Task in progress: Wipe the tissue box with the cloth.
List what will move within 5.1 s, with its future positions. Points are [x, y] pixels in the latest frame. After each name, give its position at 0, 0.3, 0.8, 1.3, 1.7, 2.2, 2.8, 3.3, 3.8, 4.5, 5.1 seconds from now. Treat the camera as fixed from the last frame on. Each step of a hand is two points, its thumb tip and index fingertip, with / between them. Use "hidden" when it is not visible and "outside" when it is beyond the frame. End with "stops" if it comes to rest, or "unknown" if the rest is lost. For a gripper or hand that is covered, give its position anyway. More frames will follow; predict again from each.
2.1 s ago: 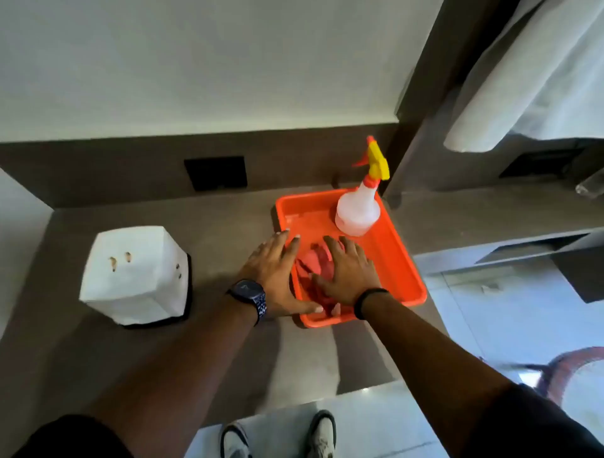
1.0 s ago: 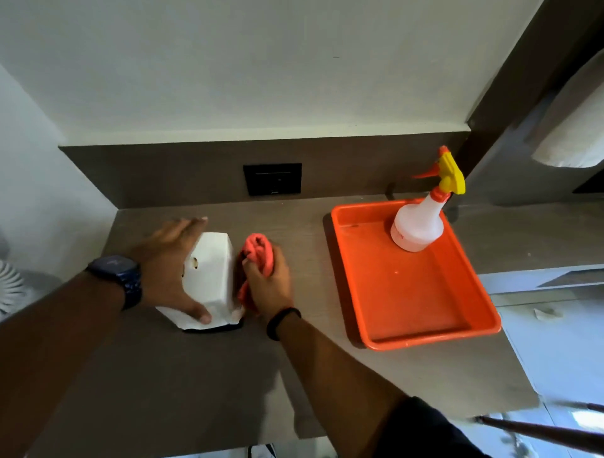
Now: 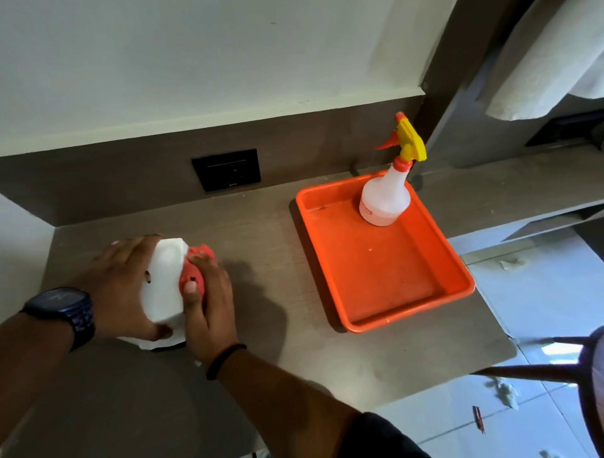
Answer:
red cloth: [194, 270] [195, 253] [192, 247] [184, 246] [183, 265] [185, 274] [182, 264] [217, 288] [104, 258] [158, 250] [156, 250]
white tissue box: [160, 293] [165, 291] [165, 292] [162, 294] [157, 295] [157, 295] [158, 294] [163, 290] [139, 302] [145, 302] [153, 299]
left hand: [169, 340]/[161, 244] [169, 339]/[163, 242] [168, 337]/[160, 242] [171, 336]/[160, 238] [171, 335]/[162, 237] [173, 334]/[162, 235] [173, 333]/[159, 239] [182, 322]/[165, 230] [137, 348]/[76, 225] [161, 321]/[86, 218] [163, 320]/[109, 224]
right hand: [191, 278]/[194, 254] [197, 246]/[191, 245] [193, 237]/[185, 241] [188, 228]/[181, 243] [186, 249]/[178, 249] [188, 257]/[180, 257] [186, 249]/[180, 257] [228, 253]/[215, 262] [89, 233]/[119, 230] [119, 267]/[138, 246] [132, 258]/[143, 238]

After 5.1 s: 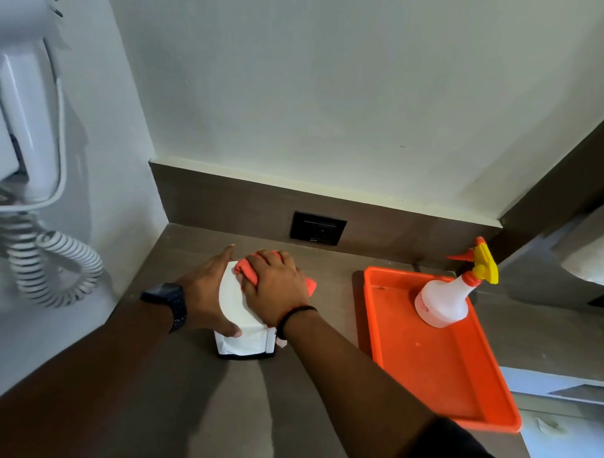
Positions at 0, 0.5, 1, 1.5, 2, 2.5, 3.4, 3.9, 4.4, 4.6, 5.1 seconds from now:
red cloth: [264, 275] [301, 301] [335, 311] [301, 327] [277, 318] [282, 293] [279, 296] [274, 304] [275, 304] [278, 289] [279, 308]
white tissue box: [243, 312] [258, 302] [265, 306] [257, 313] [253, 308] [249, 308] [249, 306] [251, 309] [250, 310] stops
left hand: [242, 332]/[233, 241] [276, 326]/[230, 274] [286, 324]/[272, 268] [248, 351]/[278, 259] [254, 342]/[275, 264] [254, 343]/[276, 265] [253, 347]/[276, 270] [255, 345]/[274, 269] [257, 341]/[274, 267] [256, 342]/[271, 271] [264, 345]/[262, 266]
right hand: [241, 272]/[249, 260] [302, 284]/[300, 274] [342, 291]/[339, 290] [304, 306]/[304, 299] [275, 307]/[278, 297] [280, 281]/[285, 271] [282, 289]/[294, 272] [278, 295]/[279, 285] [279, 291]/[274, 285] [283, 273]/[274, 271] [296, 286]/[281, 286]

